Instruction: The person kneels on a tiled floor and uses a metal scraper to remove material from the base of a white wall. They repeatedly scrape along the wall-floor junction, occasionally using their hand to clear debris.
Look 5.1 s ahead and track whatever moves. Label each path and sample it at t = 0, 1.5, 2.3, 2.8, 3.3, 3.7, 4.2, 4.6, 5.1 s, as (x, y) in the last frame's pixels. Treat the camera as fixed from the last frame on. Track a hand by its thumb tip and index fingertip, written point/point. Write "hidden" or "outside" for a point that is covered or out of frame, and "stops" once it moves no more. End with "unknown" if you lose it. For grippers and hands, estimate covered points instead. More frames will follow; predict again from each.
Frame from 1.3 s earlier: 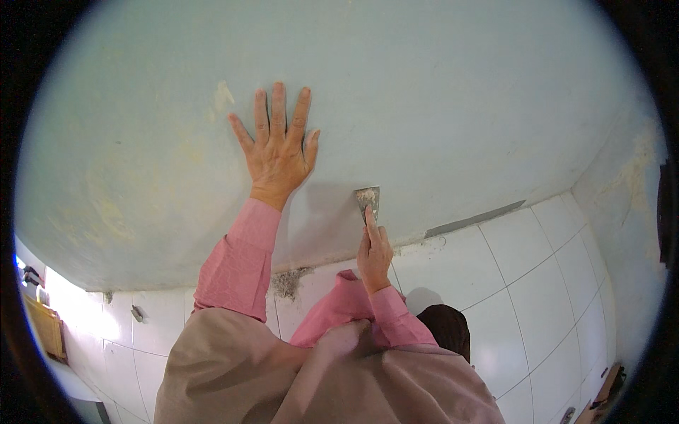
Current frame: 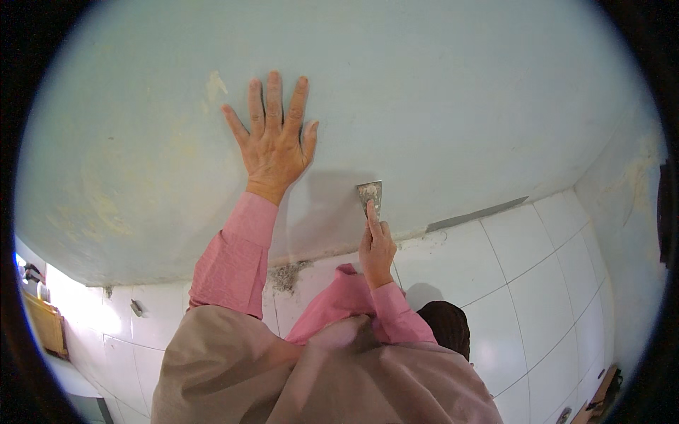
metal scraper with wooden handle: (371, 205) (367, 211) (368, 215) (359, 206) stops
right hand: (371, 224)/(371, 199) (366, 233)/(369, 209) (365, 230)/(378, 213) (355, 224)/(361, 214) stops

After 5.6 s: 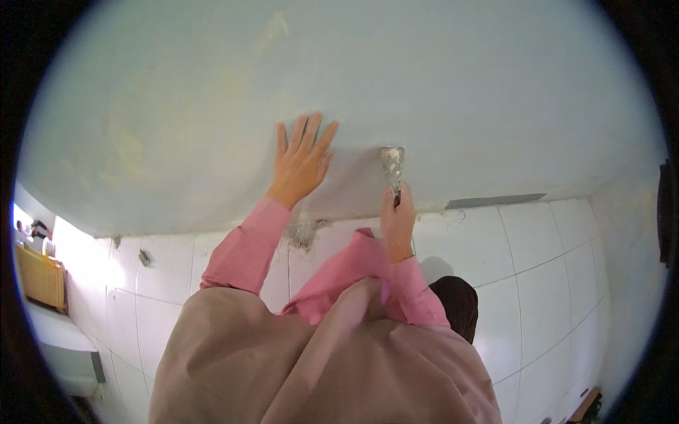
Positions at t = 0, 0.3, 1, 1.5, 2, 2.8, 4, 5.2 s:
metal scraper with wooden handle: (395, 175) (378, 183) (352, 188) (382, 228) (341, 253) (320, 255) (306, 268) (294, 250)
left hand: (327, 155)/(333, 123) (263, 241)/(253, 217) (248, 314)/(232, 299) (248, 315)/(233, 300) (243, 306)/(232, 293) (253, 245)/(253, 241) (297, 252)/(299, 257) (286, 259)/(308, 262)
right hand: (388, 189)/(396, 180) (373, 199)/(382, 188) (342, 194)/(354, 183) (376, 229)/(381, 226) (341, 261)/(342, 257) (323, 260)/(323, 256) (304, 267)/(309, 261) (299, 264)/(298, 255)

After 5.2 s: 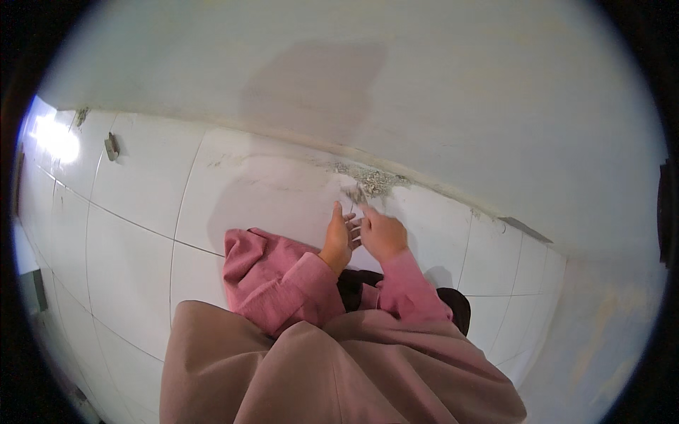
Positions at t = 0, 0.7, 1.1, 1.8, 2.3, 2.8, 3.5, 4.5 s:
metal scraper with wooden handle: (360, 201) (329, 199) (326, 210) (275, 168) (290, 166) (309, 176) (285, 179) (279, 160)
left hand: (336, 205)/(358, 216) (332, 200)/(346, 206) (331, 209)/(349, 213) (281, 172)/(298, 175) (297, 168)/(312, 173) (316, 182)/(330, 184) (290, 183)/(307, 186) (287, 169)/(301, 169)
right hand: (364, 222)/(361, 209) (339, 221)/(339, 218) (340, 230)/(342, 232) (287, 186)/(292, 186) (303, 186)/(309, 188) (326, 195)/(328, 197) (299, 199)/(306, 200) (295, 186)/(301, 187)

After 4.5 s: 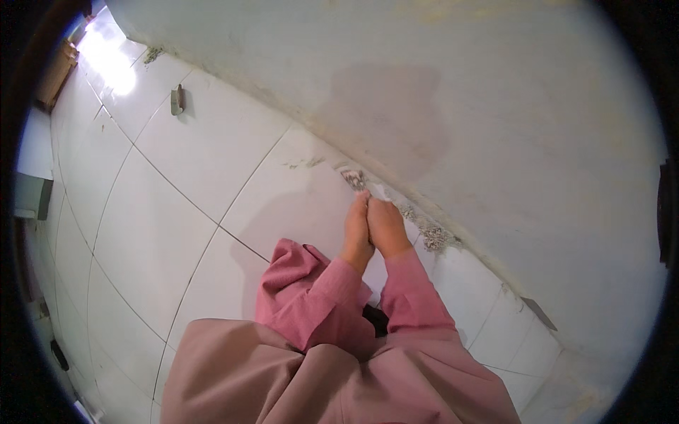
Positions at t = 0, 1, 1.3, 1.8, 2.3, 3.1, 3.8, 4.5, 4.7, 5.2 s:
metal scraper with wooden handle: (359, 184) (459, 275) (451, 259) (464, 267) (411, 224) (331, 155) (271, 117) (275, 123) (311, 145) (288, 156)
pile of grey plaster debris: (434, 237) (434, 237) (436, 241) (396, 213) (400, 203) hidden hidden hidden (397, 212) (397, 212)
left hand: (364, 197)/(376, 201) (437, 282)/(429, 275) (431, 273)/(423, 267) (423, 263)/(419, 261) (376, 194)/(370, 188) (319, 188)/(332, 186) (312, 187)/(322, 180) (302, 190)/(312, 184) (304, 190)/(312, 184) (284, 192)/(287, 181)
right hand: (366, 215)/(370, 218) (464, 293)/(467, 285) (453, 268)/(456, 258) (471, 283)/(474, 273) (425, 248)/(424, 232) (346, 166)/(340, 157) (285, 128)/(277, 121) (291, 133)/(287, 129) (325, 152)/(322, 150) (313, 168)/(306, 161)

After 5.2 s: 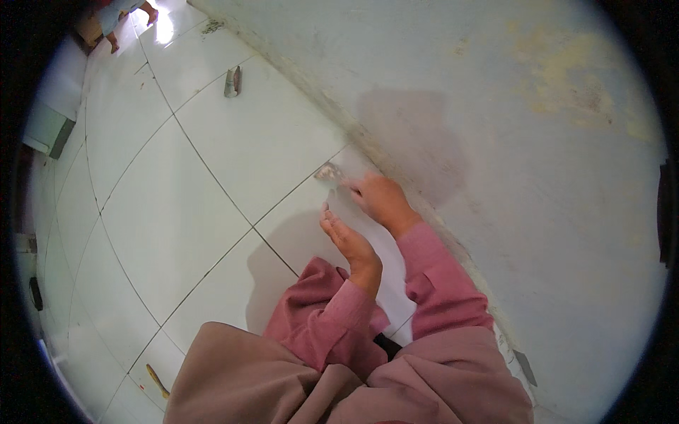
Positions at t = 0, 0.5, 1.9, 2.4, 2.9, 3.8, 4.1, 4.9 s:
metal scraper with wooden handle: (337, 178) (350, 159) (414, 215) (421, 253) (421, 258) (359, 170) (385, 196) (377, 213)
left hand: (328, 215)/(330, 203) (340, 219)/(342, 209) (346, 220)/(348, 210) (347, 220)/(346, 210) (358, 218)/(355, 206) (423, 231)/(410, 201) (445, 252)/(443, 230) (448, 257)/(447, 245)
right hand: (360, 198)/(353, 188) (365, 174)/(361, 163) (428, 234)/(421, 221) (431, 270)/(424, 257) (427, 263)/(413, 244) (372, 197)/(368, 184) (387, 209)/(382, 192) (387, 233)/(381, 212)

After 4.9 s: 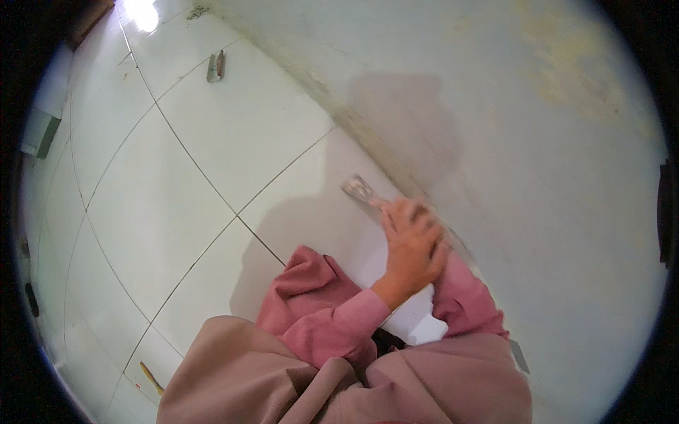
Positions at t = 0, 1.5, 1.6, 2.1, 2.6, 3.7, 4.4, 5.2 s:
metal scraper with wooden handle: (367, 196) (433, 244) (426, 237) (437, 250) (418, 240) (403, 208) (425, 233) (433, 247)
pile of grey plaster debris: hidden (432, 256) (438, 258) (441, 261) (472, 291) stops
left hand: (442, 243)/(441, 230) (476, 326)/(490, 297) (475, 324)/(489, 296) (472, 338)/(495, 304) (471, 325)/(485, 291) (461, 287)/(468, 252) (466, 308)/(479, 275) (469, 313)/(485, 286)
right hand: (378, 218)/(372, 195) (438, 259)/(431, 245) (434, 255)/(427, 241) (445, 266)/(438, 252) (435, 265)/(427, 251) (416, 230)/(409, 215) (437, 251)/(429, 241) (440, 264)/(437, 252)

